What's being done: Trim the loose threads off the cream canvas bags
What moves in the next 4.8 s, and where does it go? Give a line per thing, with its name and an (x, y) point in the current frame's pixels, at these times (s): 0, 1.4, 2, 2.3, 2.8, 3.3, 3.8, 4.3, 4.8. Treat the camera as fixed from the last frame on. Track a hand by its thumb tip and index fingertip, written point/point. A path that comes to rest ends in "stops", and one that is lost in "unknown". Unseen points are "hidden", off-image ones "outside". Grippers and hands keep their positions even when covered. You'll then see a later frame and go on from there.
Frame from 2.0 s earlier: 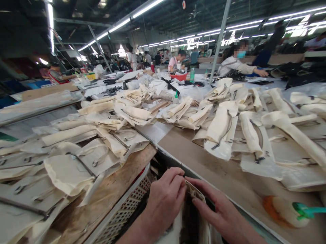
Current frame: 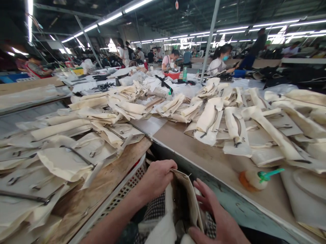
cream canvas bag: (181, 211) (183, 194) (184, 200) (183, 197) (183, 195) (183, 192) (182, 193) (182, 193) (184, 195)
left hand: (168, 174)/(176, 176) (171, 171)/(170, 173) (174, 176)/(173, 173) (176, 172)/(176, 176) (176, 171)/(176, 173) (181, 167)/(181, 171) (183, 166)/(180, 171) (182, 166)/(182, 172) (182, 167)/(180, 169)
right hand: (196, 228)/(196, 181) (193, 186)/(189, 176) (195, 186)/(189, 177) (194, 184)/(190, 181) (188, 182)/(192, 179) (192, 173)/(193, 179) (192, 173)/(192, 179) (191, 172)/(193, 179) (193, 172)/(194, 178)

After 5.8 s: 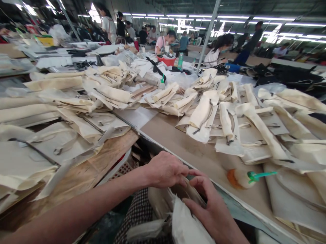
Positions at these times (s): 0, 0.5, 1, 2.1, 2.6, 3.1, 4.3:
left hand: (185, 183)/(179, 178) (183, 182)/(177, 177) (182, 182)/(177, 177) (180, 181)/(179, 180) (179, 177)/(178, 178) (176, 184)/(175, 184) (180, 182)/(178, 180)
right hand: (188, 199)/(191, 189) (197, 202)/(197, 195) (196, 195)/(195, 201) (183, 181)/(178, 189) (203, 203)/(197, 210) (197, 202)/(201, 222) (202, 202)/(204, 214)

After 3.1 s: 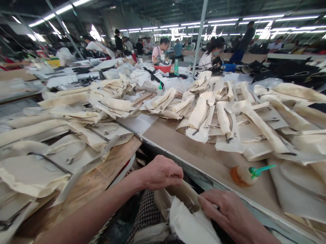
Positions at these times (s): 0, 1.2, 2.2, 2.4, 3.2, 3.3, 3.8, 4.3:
cream canvas bag: (179, 210) (181, 213) (167, 216) (169, 213) (165, 208) (164, 206) (164, 209) (169, 207)
left hand: (179, 183)/(178, 183) (182, 181)/(181, 180) (155, 189)/(158, 193) (158, 185)/(162, 189) (157, 177)/(155, 181) (155, 183)/(151, 177) (149, 186)/(151, 188) (157, 181)/(159, 188)
right hand: (200, 199)/(205, 218) (205, 198)/(208, 211) (168, 191)/(162, 186) (170, 187)/(163, 185) (168, 179)/(167, 185) (167, 178)/(167, 185) (169, 181)/(167, 188) (172, 179)/(170, 185)

